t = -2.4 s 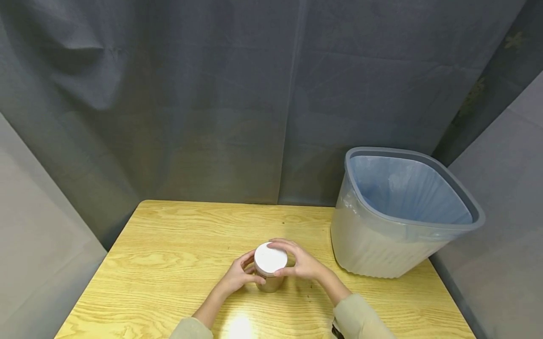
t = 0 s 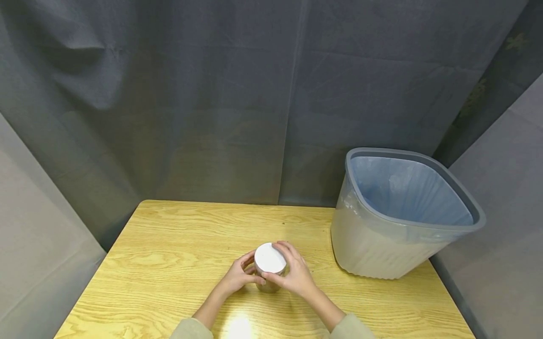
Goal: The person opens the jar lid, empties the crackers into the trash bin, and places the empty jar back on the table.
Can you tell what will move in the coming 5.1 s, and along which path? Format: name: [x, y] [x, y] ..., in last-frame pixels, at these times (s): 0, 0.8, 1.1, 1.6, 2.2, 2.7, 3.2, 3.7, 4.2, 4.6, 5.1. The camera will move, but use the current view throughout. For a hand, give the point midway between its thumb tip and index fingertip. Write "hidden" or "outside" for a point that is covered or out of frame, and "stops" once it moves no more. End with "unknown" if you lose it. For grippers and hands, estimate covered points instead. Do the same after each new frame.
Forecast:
white round jar lid: [270, 258] [270, 258] [271, 258] [271, 258] [271, 258] [270, 256] [274, 252] [282, 250] [295, 249] [301, 251] [306, 256]
right hand: [276, 256] [277, 256] [277, 256] [277, 256] [277, 256] [277, 255] [280, 251] [289, 249] [301, 249] [308, 251] [312, 256]

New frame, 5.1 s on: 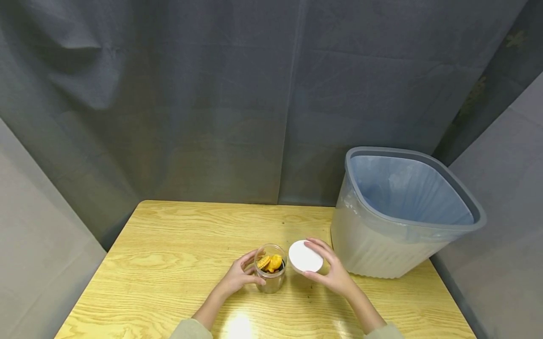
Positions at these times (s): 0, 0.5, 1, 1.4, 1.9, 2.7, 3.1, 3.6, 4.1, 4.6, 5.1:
white round jar lid: [305, 256] [311, 263] [317, 270] [320, 275] [319, 281] [321, 288] [322, 291] stops
right hand: [312, 256] [317, 261] [322, 267] [324, 272] [324, 279] [325, 285] stops

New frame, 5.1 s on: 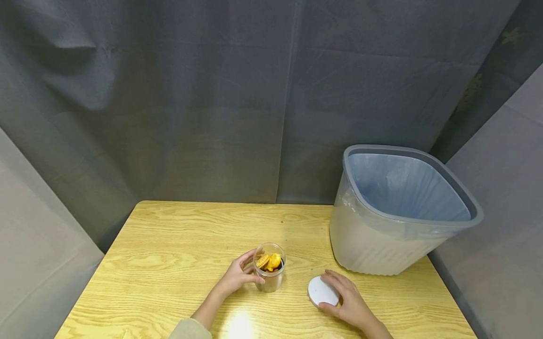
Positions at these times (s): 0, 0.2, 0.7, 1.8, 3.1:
right hand: [326, 286] [325, 278] [323, 262] [328, 239] [378, 194]

